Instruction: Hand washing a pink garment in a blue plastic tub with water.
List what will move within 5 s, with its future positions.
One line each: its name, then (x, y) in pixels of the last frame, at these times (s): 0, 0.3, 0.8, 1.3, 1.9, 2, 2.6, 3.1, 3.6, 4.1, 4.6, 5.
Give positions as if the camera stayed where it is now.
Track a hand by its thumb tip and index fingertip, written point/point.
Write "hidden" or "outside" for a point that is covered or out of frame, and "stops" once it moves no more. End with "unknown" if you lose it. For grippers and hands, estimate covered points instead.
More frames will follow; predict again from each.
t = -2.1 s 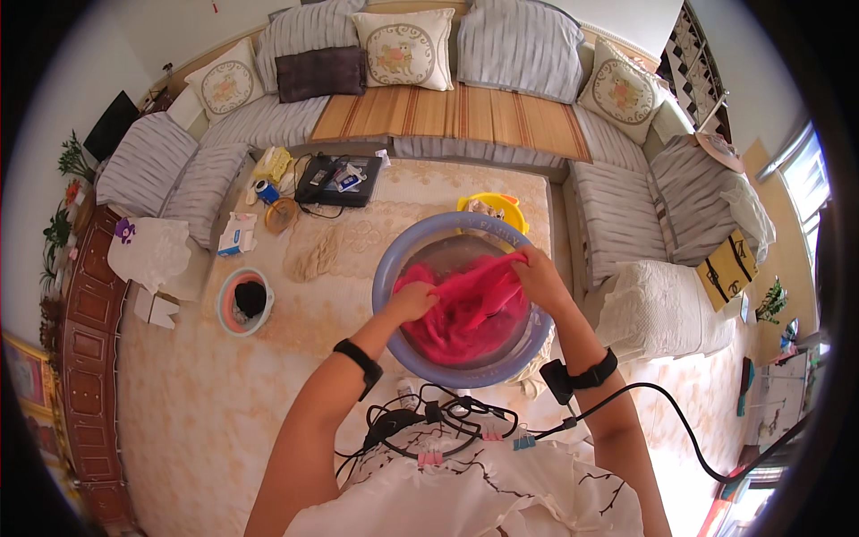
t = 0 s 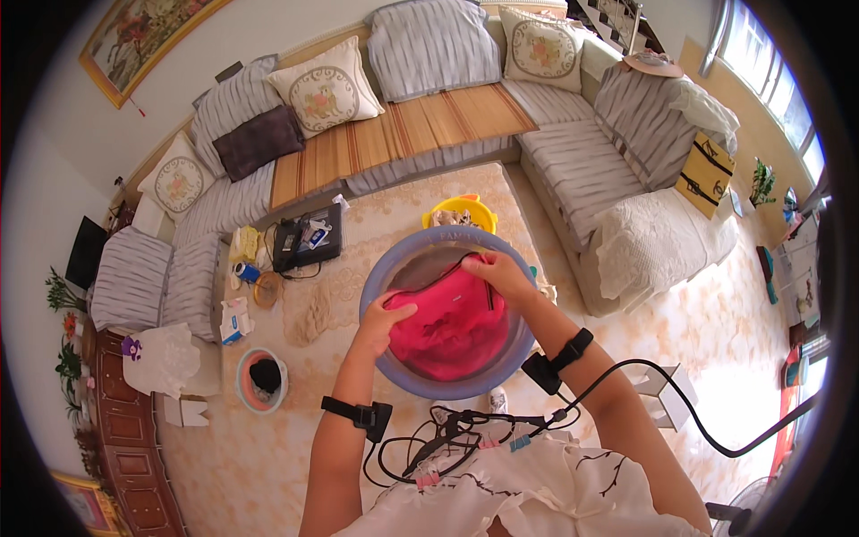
pink garment: (448, 325) (445, 322) (446, 307) (447, 305) (458, 329) (451, 333) (448, 320) (457, 330) (454, 320) (450, 329) (443, 340) (457, 319)
left hand: (403, 299)/(406, 290) (394, 297)/(395, 290) (394, 283)/(399, 279) (399, 275)/(401, 268) (430, 326)/(435, 305) (428, 324)/(430, 303) (405, 281)/(418, 282) (422, 279)/(442, 282) (411, 284)/(437, 280) (432, 320)/(429, 296) (406, 309)/(406, 294) (404, 289)/(420, 293)
right hand: (474, 265)/(471, 263) (487, 293)/(476, 281) (476, 245)/(462, 247) (474, 245)/(465, 245) (449, 317)/(452, 292) (448, 315)/(450, 294) (407, 315)/(415, 311) (434, 270)/(440, 281) (415, 284)/(424, 292) (451, 300)/(449, 282) (441, 302)/(441, 292) (401, 312)/(410, 311)

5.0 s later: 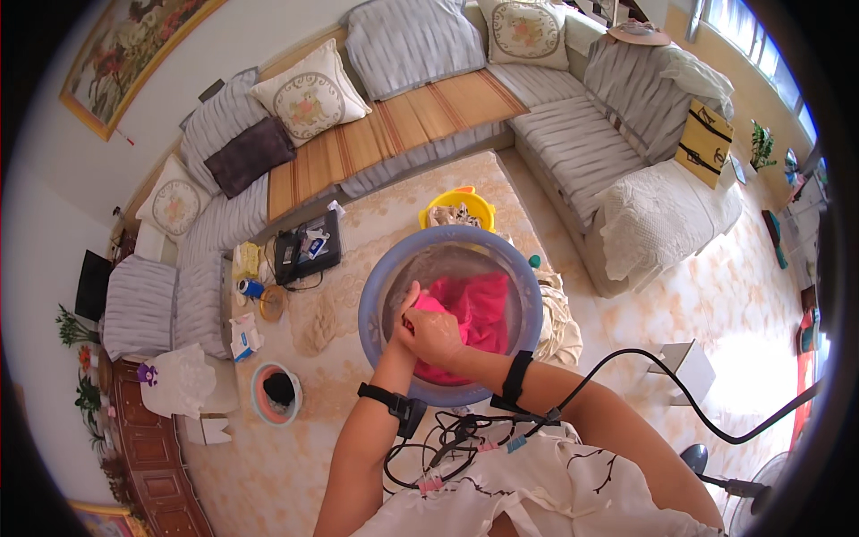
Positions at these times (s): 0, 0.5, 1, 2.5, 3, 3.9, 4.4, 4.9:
left hand: (407, 292)/(423, 295) (426, 282)/(451, 279) (424, 282)/(447, 281) (418, 298)/(418, 295) (449, 319)/(444, 302) (414, 301)/(412, 296) (442, 341)/(439, 319) (428, 297)/(424, 283)
right hand: (404, 318)/(414, 315) (428, 283)/(437, 290) (438, 267)/(446, 275) (464, 275)/(460, 264) (472, 307)/(464, 295) (464, 281)/(457, 274) (468, 329)/(454, 311) (467, 271)/(459, 276)

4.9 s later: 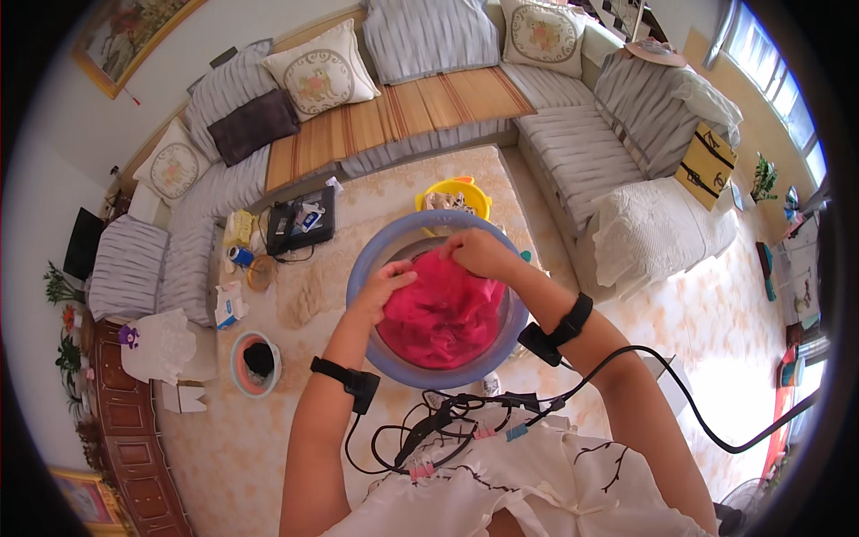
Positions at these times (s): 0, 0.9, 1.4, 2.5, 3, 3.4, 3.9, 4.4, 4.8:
pink garment: (439, 309) (445, 312) (442, 222) (450, 313) (458, 320) (446, 256) (446, 248) (429, 299) (438, 296)
left hand: (417, 278)/(414, 264) (398, 290)/(403, 268) (418, 256)/(428, 245) (450, 320)/(448, 289) (459, 323)/(458, 275) (457, 309)/(462, 264) (424, 259)/(422, 247) (415, 260)/(412, 254) (419, 263)/(407, 248)
right hand: (459, 255)/(450, 260) (426, 278)/(429, 265) (408, 118)/(408, 111) (471, 311)/(457, 285) (472, 288)/(469, 278) (428, 154)/(421, 167) (455, 133)/(440, 143) (454, 294)/(445, 252) (426, 284)/(428, 244)

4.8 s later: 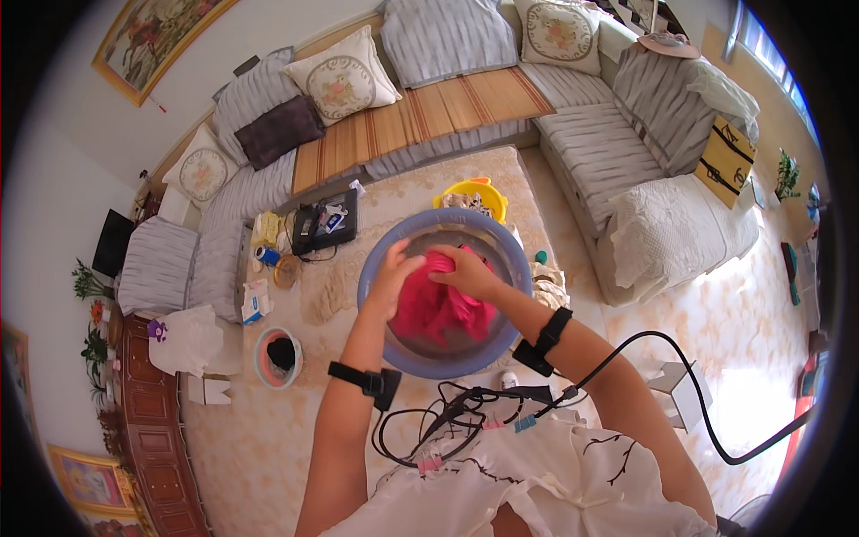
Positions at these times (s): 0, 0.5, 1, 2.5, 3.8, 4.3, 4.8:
pink garment: (442, 295) (454, 299) (450, 314) (462, 313) (463, 329) (468, 319) (463, 326)
left hand: (422, 263)/(413, 250) (422, 296)/(418, 273) (415, 271)/(425, 270) (433, 272)/(446, 271) (484, 341)/(475, 319) (448, 317)/(438, 287) (434, 313)/(439, 303)
right hand: (429, 284)/(432, 245) (395, 337)/(403, 324) (435, 266)/(444, 273) (424, 313)/(425, 299) (494, 319)/(485, 285) (478, 300)/(473, 269) (478, 303)/(465, 288)

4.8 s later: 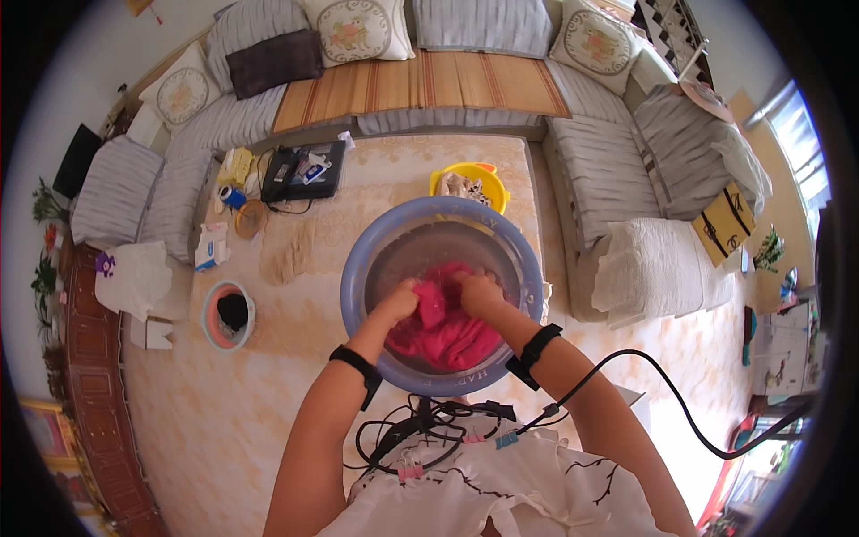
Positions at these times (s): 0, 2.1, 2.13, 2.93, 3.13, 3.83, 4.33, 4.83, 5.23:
pink garment: (444, 320) (431, 321) (430, 320) (442, 318) (442, 314) (456, 310) (451, 307) (451, 308) (438, 291)
left hand: (417, 300)/(422, 288) (422, 269)/(423, 267) (422, 269)/(423, 268) (410, 277)/(411, 266) (341, 272)/(341, 267) (317, 271)/(325, 272) (422, 281)/(422, 262) (406, 259)/(425, 254) (384, 263)/(402, 257)
right hand: (467, 300)/(455, 280) (444, 312)/(448, 289) (444, 313)/(448, 289) (438, 298)/(442, 283) (470, 296)/(472, 281) (467, 314)/(464, 278) (478, 295)/(492, 279) (412, 314)/(415, 294) (379, 311)/(391, 292)

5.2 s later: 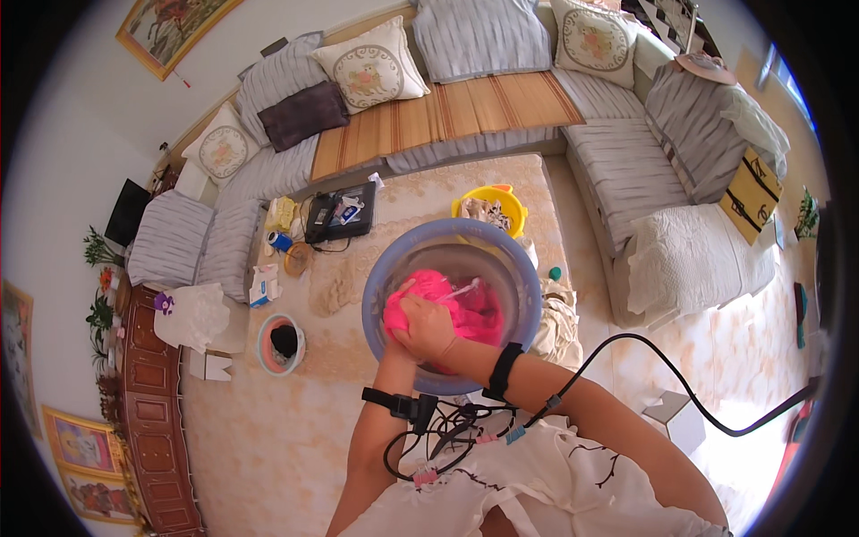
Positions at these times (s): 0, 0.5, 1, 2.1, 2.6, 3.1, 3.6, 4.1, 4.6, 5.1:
pink garment: (446, 307) (443, 307) (455, 324) (443, 317) (446, 316) (449, 317) (455, 310) (450, 303) (457, 320) (438, 310)
left hand: (398, 287)/(415, 281) (404, 285)/(399, 283) (448, 325)/(437, 299) (368, 303)/(375, 299) (451, 337)/(439, 309) (418, 296)/(422, 294) (417, 286)/(428, 283) (398, 285)/(425, 291) (415, 285)/(438, 280) (386, 276)/(412, 270)
right hand: (391, 327)/(401, 310) (452, 293)/(453, 277) (469, 302)/(476, 292) (506, 271)/(496, 271) (472, 338)/(461, 314) (444, 302)/(454, 295) (431, 294)/(439, 291) (408, 303)/(415, 311) (431, 279)/(436, 287) (463, 264)/(473, 262)

